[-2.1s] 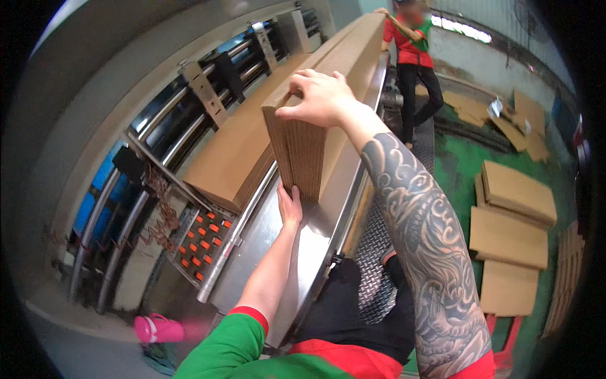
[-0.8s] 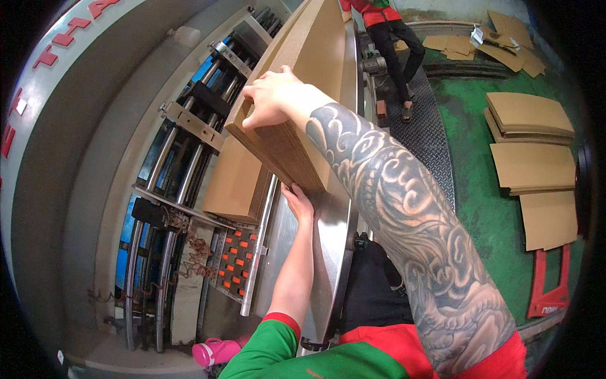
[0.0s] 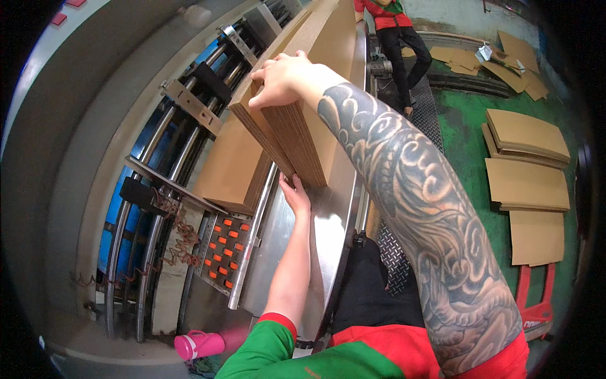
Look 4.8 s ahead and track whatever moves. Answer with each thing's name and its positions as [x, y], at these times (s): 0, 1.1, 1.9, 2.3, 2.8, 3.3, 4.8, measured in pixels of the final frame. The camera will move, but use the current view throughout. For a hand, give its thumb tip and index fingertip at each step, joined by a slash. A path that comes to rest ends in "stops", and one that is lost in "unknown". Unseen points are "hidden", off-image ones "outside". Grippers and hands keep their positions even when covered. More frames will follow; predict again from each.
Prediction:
thick stack of cardboard sheets: [305, 128] [307, 116] [302, 127] [305, 128] [305, 128] [308, 131] [350, 67]
thin bundle of cardboard sheets: [259, 133] [266, 131] [268, 132] [272, 132] [272, 132] [275, 133] hidden
left hand: [294, 175]/[283, 171] [293, 176]/[289, 174] [294, 176]/[288, 176] [296, 176]/[290, 176] [289, 179]/[289, 177] [287, 180]/[290, 175] [279, 177]/[276, 174]
right hand: [255, 107]/[256, 76] [253, 109]/[261, 70] [259, 109]/[264, 71] [265, 106]/[267, 69] [265, 103]/[271, 68] [268, 102]/[279, 66] [283, 102]/[292, 77]

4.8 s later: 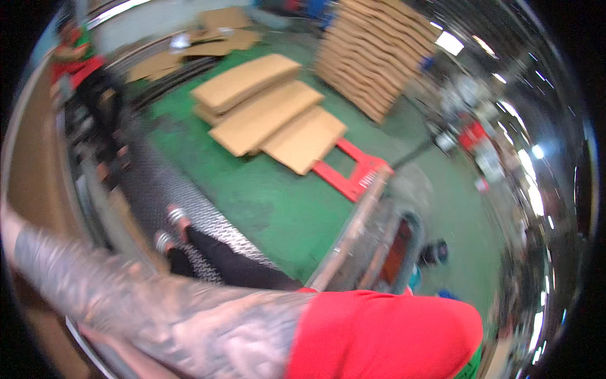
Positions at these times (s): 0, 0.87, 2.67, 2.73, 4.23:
thick stack of cardboard sheets: [33, 175] [42, 256] stops

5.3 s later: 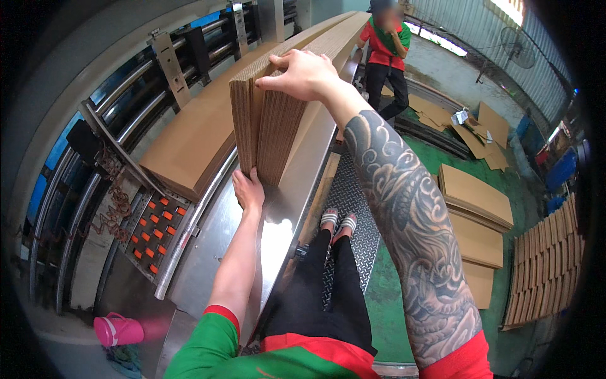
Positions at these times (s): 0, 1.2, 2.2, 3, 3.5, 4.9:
thick stack of cardboard sheets: [289, 118] [300, 119] [301, 126] [294, 126] [298, 128] [300, 127]
thin bundle of cardboard sheets: [245, 118] [260, 113] [266, 96] [250, 96] [236, 119] [218, 115]
left hand: [254, 168]/[243, 173] [271, 174]/[259, 165] [254, 109]/[257, 108] [269, 113]/[244, 111] [247, 165]/[236, 169] [183, 163]/[184, 162]
right hand: [259, 85]/[273, 59] [285, 83]/[289, 54] [277, 79]/[288, 52] [277, 78]/[285, 51] [284, 77]/[284, 53] [293, 79]/[295, 54]

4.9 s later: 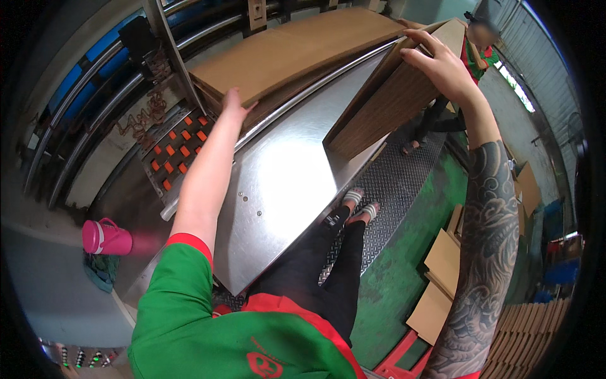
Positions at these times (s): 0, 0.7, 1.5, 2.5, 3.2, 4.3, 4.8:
thin bundle of cardboard sheets: [294, 52] [282, 58] [300, 53] [283, 67] [268, 50] [263, 57] [273, 52]
left hand: [238, 86]/[239, 85] [228, 84]/[218, 83] [252, 96]/[228, 84] [268, 103]/[258, 86] [274, 106]/[256, 79] [272, 98]/[279, 74] [281, 104]/[297, 92]
right hand: [405, 52]/[411, 30] [408, 52]/[415, 35] [413, 58]/[413, 38] [414, 57]/[413, 39] [415, 59]/[417, 39] stops

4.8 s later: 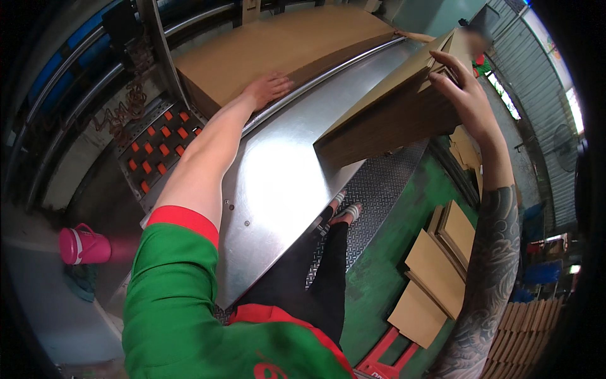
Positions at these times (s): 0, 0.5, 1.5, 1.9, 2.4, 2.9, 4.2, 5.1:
thick stack of cardboard sheets: [398, 109] [391, 116] [404, 119] [399, 110] [383, 97] [387, 100] [395, 97] [394, 92]
left hand: [269, 101]/[287, 89] [254, 94]/[273, 94] [261, 99]/[276, 95] [281, 100]/[285, 86] [333, 119]/[333, 109] [344, 139]/[336, 117] [333, 134]/[330, 119] [328, 92]/[339, 96]
right hand: [435, 75]/[434, 54] [436, 74]/[436, 52] [433, 81]/[437, 55] [427, 78]/[431, 53] [397, 45]/[406, 23] [420, 38]/[426, 38] [433, 72]/[431, 54] [423, 66]/[420, 41]

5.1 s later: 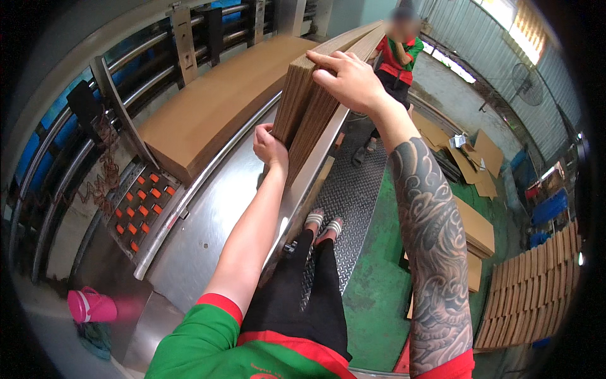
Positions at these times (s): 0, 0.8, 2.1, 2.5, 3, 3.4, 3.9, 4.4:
thick stack of cardboard sheets: [311, 106] [306, 102] [306, 111] [303, 112] [305, 115] [304, 116] [303, 113] [305, 119]
left hand: [259, 126]/[272, 126] [261, 124]/[271, 127] [275, 170]/[260, 152] [273, 175]/[258, 150] [275, 175]/[267, 160] [275, 175]/[259, 153] [271, 174]/[263, 155] [264, 176]/[253, 150]
right hand: [317, 74]/[313, 53] [309, 70]/[305, 51] [318, 71]/[312, 50] [317, 70]/[311, 51] [321, 69]/[314, 50] [321, 68]/[313, 49] [308, 67]/[307, 51] [304, 71]/[301, 57]

